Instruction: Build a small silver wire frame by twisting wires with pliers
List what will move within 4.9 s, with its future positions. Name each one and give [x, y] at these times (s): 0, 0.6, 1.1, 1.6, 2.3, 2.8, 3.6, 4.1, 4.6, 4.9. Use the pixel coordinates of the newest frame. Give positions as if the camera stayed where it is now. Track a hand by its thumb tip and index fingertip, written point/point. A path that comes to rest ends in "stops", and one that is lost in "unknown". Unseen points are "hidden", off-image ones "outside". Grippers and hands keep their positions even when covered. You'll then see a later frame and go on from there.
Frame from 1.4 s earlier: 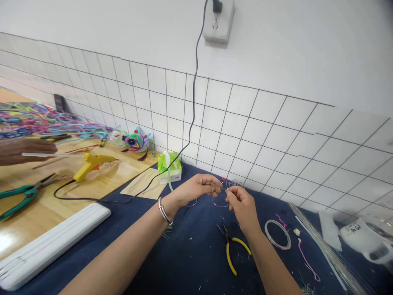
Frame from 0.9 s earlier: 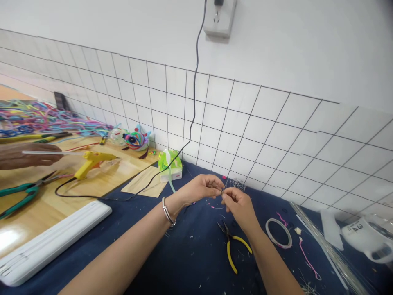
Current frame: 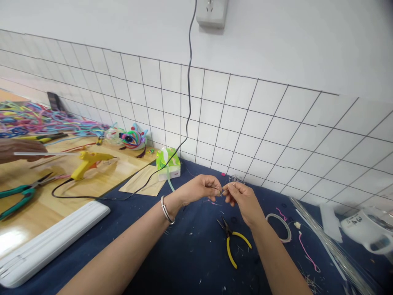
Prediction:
yellow-handled pliers: [232, 238] [232, 238] [232, 238] [232, 238] [232, 238] [227, 239] [239, 224] [264, 190] [274, 192] [268, 192]
thin silver wire ring: [220, 194] [221, 195] [219, 195] [221, 193] [223, 190] [215, 187] [210, 188] [225, 197] [232, 200] [232, 202]
left hand: [221, 193]/[222, 192] [219, 195]/[221, 196] [215, 198]/[219, 201] [220, 198]/[224, 199] [222, 193]/[225, 192] [214, 189]/[217, 191] [210, 189]/[215, 189] [221, 197]/[225, 199] [226, 200]/[232, 199] [226, 204]/[233, 207]
right hand: [231, 185]/[224, 189] [232, 186]/[226, 186] [230, 188]/[226, 186] [233, 189]/[229, 186] [239, 187]/[236, 184] [225, 253]/[229, 228] [234, 229]/[235, 219] [249, 198]/[250, 189] [262, 198]/[261, 187] [256, 199]/[255, 189]

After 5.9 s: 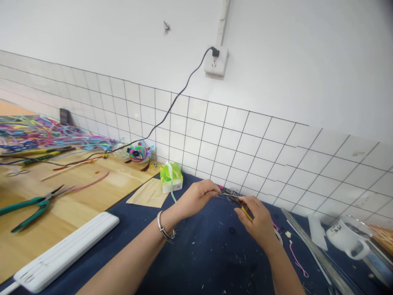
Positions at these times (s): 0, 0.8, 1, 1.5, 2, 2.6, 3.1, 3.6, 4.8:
yellow-handled pliers: [241, 206] [241, 208] [252, 207] [238, 208] [238, 207] [237, 208] [234, 207] stops
left hand: [217, 192]/[222, 195] [216, 196]/[219, 201] [215, 189]/[219, 194] [218, 192]/[223, 192] [218, 194]/[223, 197] [216, 194]/[222, 195] [216, 194]/[220, 196] [214, 197]/[219, 200] [214, 197]/[219, 202]
right hand: [239, 210]/[238, 200] [241, 212]/[240, 202] [249, 211]/[249, 201] [239, 211]/[240, 201] [238, 211]/[239, 202] [237, 212]/[238, 202] [233, 213]/[236, 201] stops

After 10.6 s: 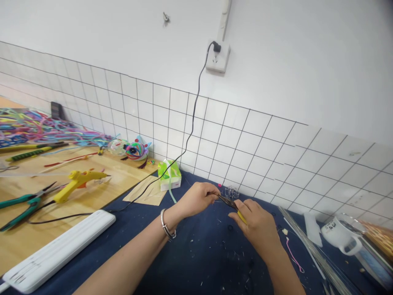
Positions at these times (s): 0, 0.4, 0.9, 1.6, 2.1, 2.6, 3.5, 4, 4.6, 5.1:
yellow-handled pliers: [236, 208] [235, 208] [235, 207] [249, 212] [251, 212] [246, 211] [243, 210] [241, 210] stops
left hand: [216, 195]/[221, 199] [216, 192]/[221, 194] [217, 193]/[223, 194] [217, 196]/[223, 199] [223, 198]/[226, 199] [223, 198]/[227, 198] [224, 198]/[228, 196] [223, 198]/[227, 196] [221, 195]/[225, 197] [221, 197]/[224, 199]
right hand: [234, 213]/[236, 203] [233, 212]/[235, 203] [233, 212]/[233, 207] [246, 217]/[246, 208] [249, 216]/[249, 208] [243, 216]/[244, 205] [241, 214]/[243, 203] [241, 214]/[242, 204] [238, 212]/[240, 205] [238, 210]/[237, 207]

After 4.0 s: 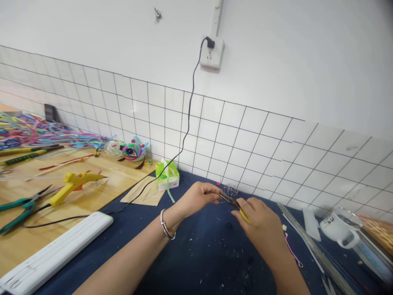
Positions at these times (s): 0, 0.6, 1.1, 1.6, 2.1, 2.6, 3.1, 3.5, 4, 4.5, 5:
thin silver wire ring: [218, 197] [218, 195] [219, 196] [212, 200] [212, 207] [216, 225] [216, 223] [215, 224] stops
left hand: [219, 196]/[224, 194] [217, 193]/[222, 195] [218, 195]/[221, 197] [216, 196]/[216, 197] [214, 201]/[213, 203] [220, 219]/[221, 222] [220, 220]/[221, 220] [221, 216]/[221, 217] [221, 214]/[219, 215] [219, 214]/[218, 213] [221, 215]/[221, 218]
right hand: [238, 211]/[238, 201] [235, 209]/[237, 202] [235, 207]/[234, 205] [230, 209]/[230, 205] [232, 211]/[231, 206] [232, 205]/[229, 201] [231, 204]/[228, 206] [229, 205]/[226, 208] stops

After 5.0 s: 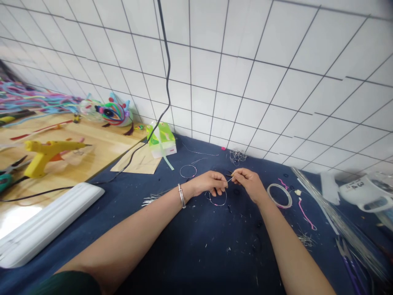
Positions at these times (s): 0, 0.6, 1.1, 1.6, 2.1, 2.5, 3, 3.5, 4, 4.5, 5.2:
thin silver wire ring: [218, 196] [216, 190] [216, 188] [216, 188] [216, 188] [217, 186] [221, 184] [220, 183] [224, 184] [227, 184] [201, 153]
left hand: [228, 185]/[228, 187] [225, 180]/[225, 182] [224, 177]/[224, 179] [224, 177]/[223, 179] [224, 176]/[224, 179] [224, 174]/[223, 178] [224, 173]/[224, 175] [224, 173]/[225, 176] [225, 173]/[226, 175] [226, 173]/[227, 176] [198, 143]/[200, 144]
right hand: [236, 174]/[232, 176] [237, 173]/[234, 173] [238, 173]/[234, 172] [236, 176]/[236, 174] [236, 177]/[239, 179] [235, 176]/[239, 181] [232, 176]/[234, 184] [234, 175]/[229, 175] [235, 174]/[231, 175] [236, 173]/[232, 172] [209, 194]/[207, 195]

